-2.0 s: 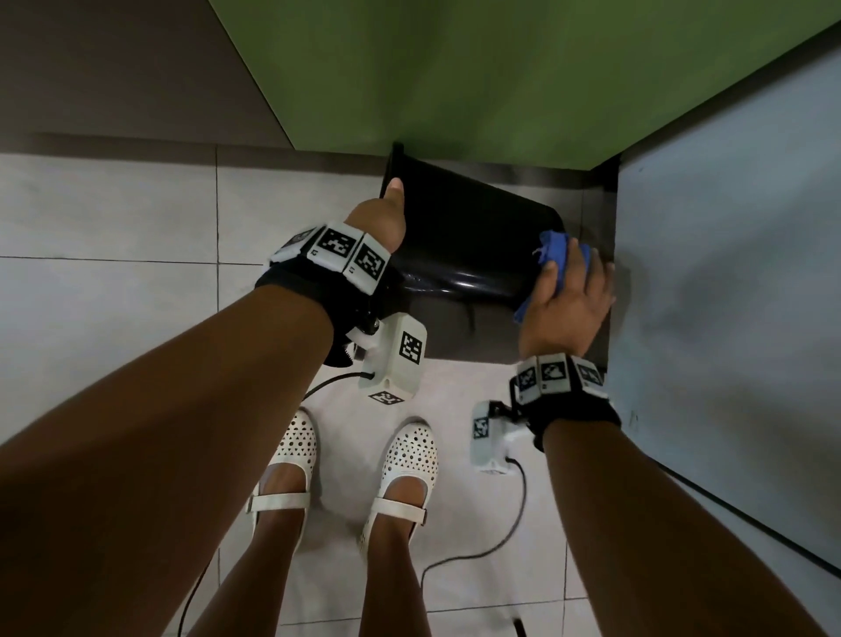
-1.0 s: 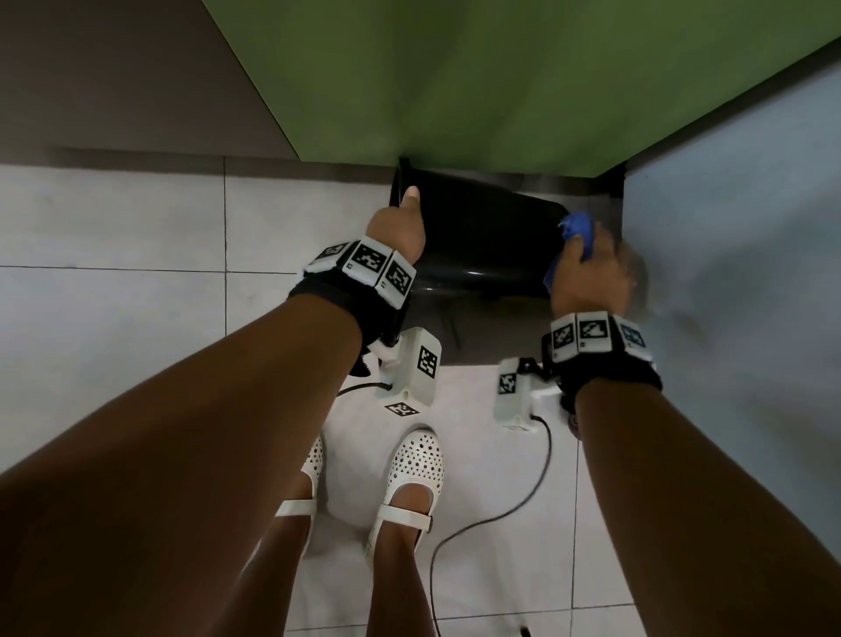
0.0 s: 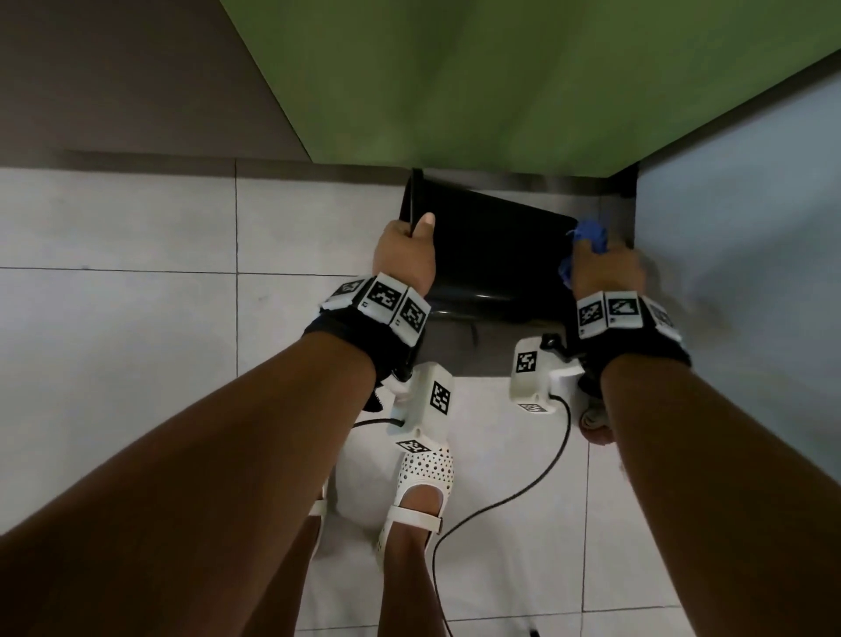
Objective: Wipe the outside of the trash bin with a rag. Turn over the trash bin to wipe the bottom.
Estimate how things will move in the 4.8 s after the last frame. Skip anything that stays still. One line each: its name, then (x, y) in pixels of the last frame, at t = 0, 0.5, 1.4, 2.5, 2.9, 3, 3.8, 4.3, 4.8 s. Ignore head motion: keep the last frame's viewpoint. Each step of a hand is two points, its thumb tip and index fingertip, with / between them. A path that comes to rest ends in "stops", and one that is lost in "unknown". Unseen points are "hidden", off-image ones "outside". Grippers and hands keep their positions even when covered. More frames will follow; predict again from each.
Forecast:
black plastic trash bin: (491, 278) (479, 281) (476, 249) (469, 288) (468, 285) (467, 285) (469, 283) stops
blue rag: (586, 244) (578, 274) (600, 311) (566, 299) (446, 214) (445, 216) (506, 222) (469, 215) (513, 221)
left hand: (427, 213)/(432, 245) (396, 218)/(383, 245) (364, 253)/(337, 247) (381, 259)/(407, 244) (391, 262)/(382, 237) (396, 265)/(383, 239) (403, 244)/(392, 217) stops
right hand: (583, 240)/(585, 252) (587, 270)/(577, 288) (611, 268)/(603, 285) (570, 284)/(575, 278) (448, 247)/(436, 196) (432, 236)/(433, 195) (486, 215)/(489, 185) (454, 205)/(463, 164) (503, 221)/(500, 185)

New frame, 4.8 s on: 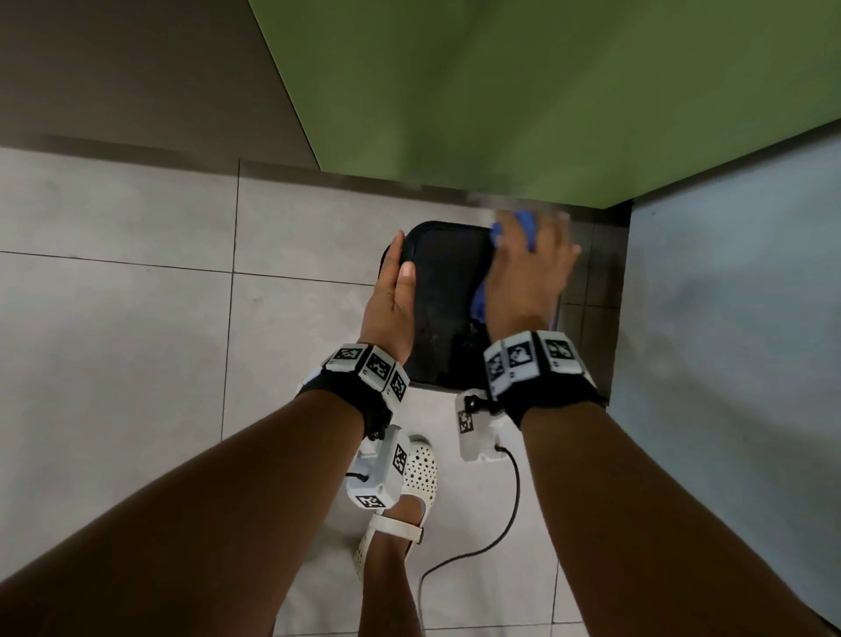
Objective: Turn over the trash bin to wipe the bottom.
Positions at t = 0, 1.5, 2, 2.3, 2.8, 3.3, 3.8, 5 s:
black plastic trash bin: (470, 306) (461, 328) (470, 324) (466, 322) (468, 318) (464, 321) (447, 334) (448, 329)
blue rag: (511, 250) (489, 237) (525, 289) (492, 258) (515, 265) (539, 307) (483, 263) (496, 270)
left hand: (406, 264)/(398, 233) (445, 237)/(444, 221) (444, 240)/(442, 226) (441, 242)/(443, 225) (444, 240)/(447, 221) (442, 242)/(441, 223) (395, 280)/(362, 249) (436, 243)/(436, 233)
right hand: (501, 249)/(501, 214) (469, 235)/(463, 203) (522, 272)/(539, 249) (484, 227)/(495, 208) (494, 238)/(524, 223) (540, 287)/(569, 283) (454, 250)/(448, 230) (480, 253)/(508, 226)

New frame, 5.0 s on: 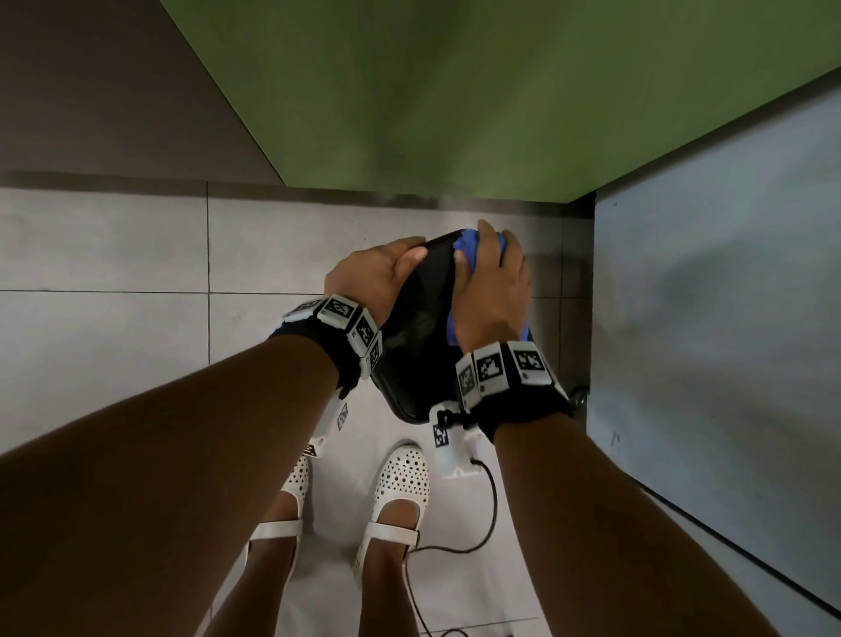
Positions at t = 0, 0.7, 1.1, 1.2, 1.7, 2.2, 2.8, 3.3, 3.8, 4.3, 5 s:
blue rag: (478, 265) (441, 232) (507, 323) (507, 321) (457, 255) (448, 252) (490, 263) (488, 263) (468, 242) (509, 318) (457, 249)
left hand: (419, 244)/(418, 234) (415, 243)/(421, 237) (417, 243)/(418, 238) (416, 244)/(418, 238) (370, 339)/(356, 316) (399, 231)/(396, 220) (404, 230)/(400, 257) (399, 228)/(395, 255) (402, 231)/(395, 258) (398, 229)/(393, 259) (376, 222)/(354, 195)
right hand: (462, 250)/(486, 223) (416, 208)/(441, 178) (499, 307)/(531, 287) (503, 307)/(533, 290) (429, 247)/(424, 225) (407, 255)/(408, 218) (471, 244)/(499, 230) (466, 253)/(497, 226) (438, 229)/(468, 196) (490, 295)/(514, 297) (432, 250)/(432, 210)

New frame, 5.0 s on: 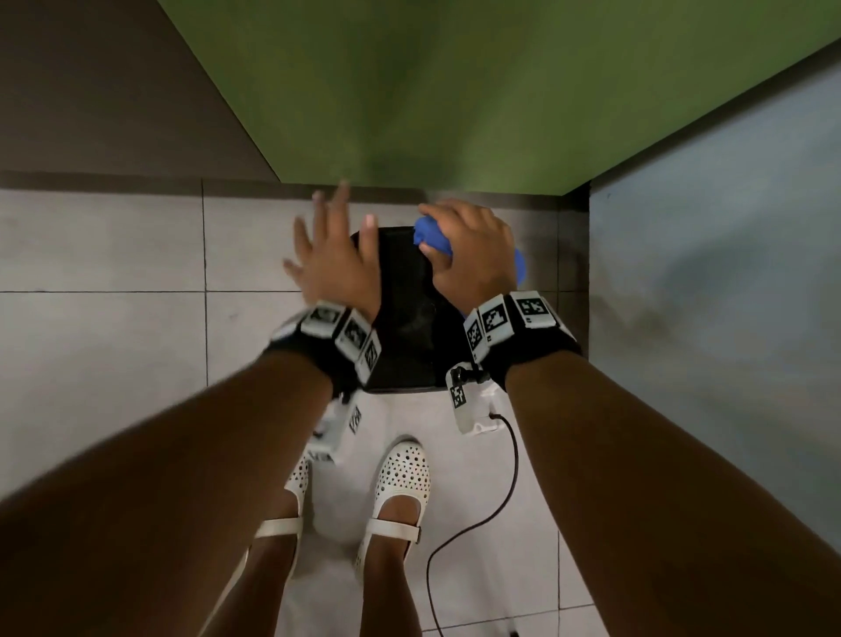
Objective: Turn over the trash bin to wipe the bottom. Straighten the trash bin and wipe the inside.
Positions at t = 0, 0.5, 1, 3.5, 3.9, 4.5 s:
blue rag: (449, 243) (473, 243) (471, 295) hidden hidden hidden
left hand: (367, 216)/(345, 190) (385, 206)/(388, 238) (391, 213)/(395, 227) (367, 205)/(372, 228) unknown
right hand: (424, 245)/(423, 205) (457, 233)/(485, 206) (436, 291)/(457, 249) unknown

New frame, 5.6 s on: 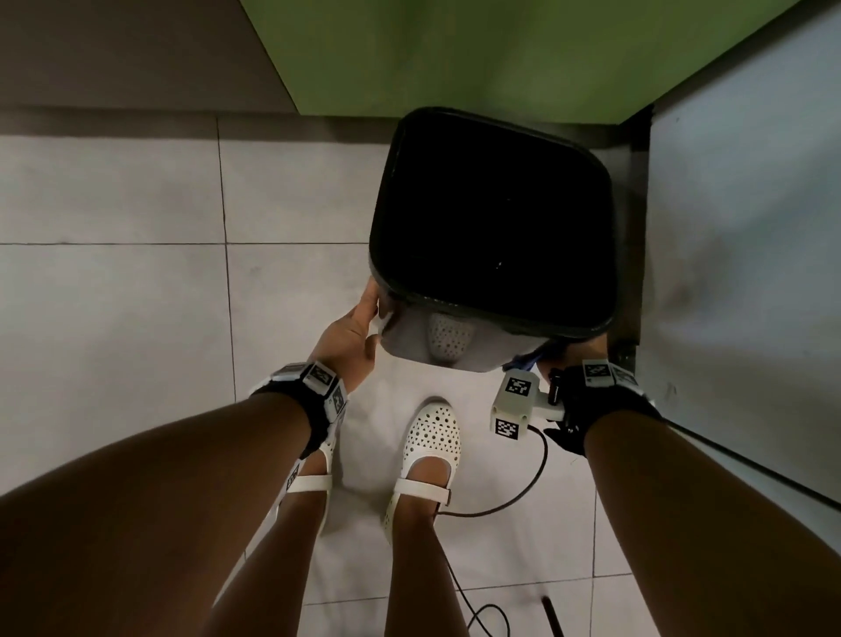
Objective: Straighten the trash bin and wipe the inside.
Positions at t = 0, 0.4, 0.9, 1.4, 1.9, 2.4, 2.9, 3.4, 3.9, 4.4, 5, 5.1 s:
black plastic trash bin: (491, 239) (481, 274) (467, 324) (462, 324) (464, 329) (471, 336) (469, 333) (470, 333) (473, 332) (471, 328) stops
blue rag: (528, 360) (567, 335) (636, 291) (421, 200) (417, 202) (435, 209) (528, 231) (522, 241) (478, 225) (520, 214) (491, 209) (515, 223)

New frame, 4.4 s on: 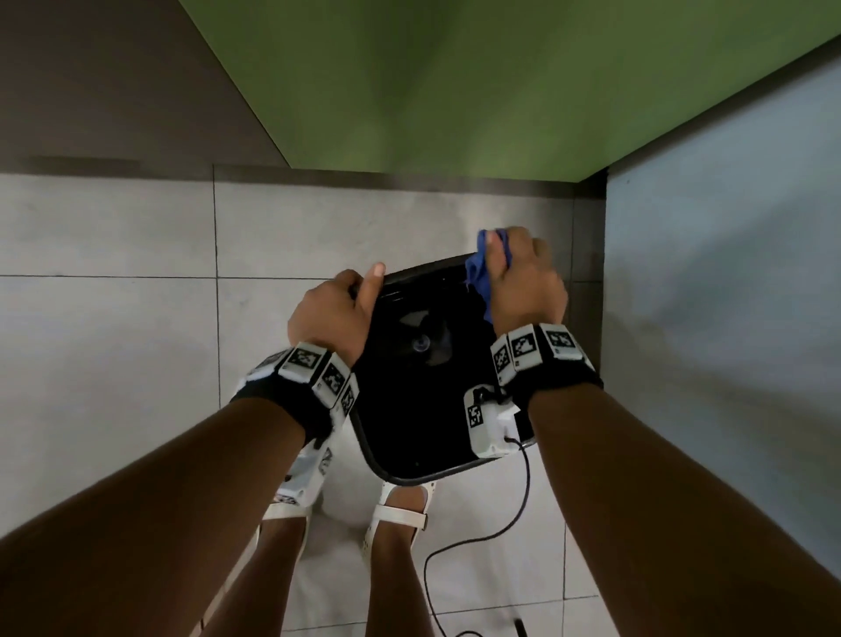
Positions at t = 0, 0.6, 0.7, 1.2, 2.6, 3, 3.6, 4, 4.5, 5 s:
black plastic trash bin: (443, 366) (440, 364) (441, 364) (447, 362) (443, 351) (451, 350) (453, 347) (444, 324) (433, 333) (436, 337)
blue rag: (486, 268) (460, 263) (481, 276) (492, 288) (477, 244) (528, 293) (528, 273) (501, 249) (462, 233) (491, 240)
left hand: (379, 261)/(365, 303) (413, 256)/(419, 253) (411, 255)/(416, 255) (413, 256)/(417, 258) (431, 246)/(408, 261) (430, 248)/(415, 264) (425, 248)/(409, 263) (404, 237)/(389, 235) (397, 223)/(387, 237) (396, 232)/(390, 241)
right hand: (495, 235)/(505, 238) (446, 265)/(456, 233) (469, 279)/(481, 246) (477, 282)/(487, 252) (469, 268)/(476, 218) (522, 294)/(552, 278) (518, 282)/(549, 256) (503, 262)/(501, 221) (462, 253)/(457, 212) (474, 254)/(478, 215)

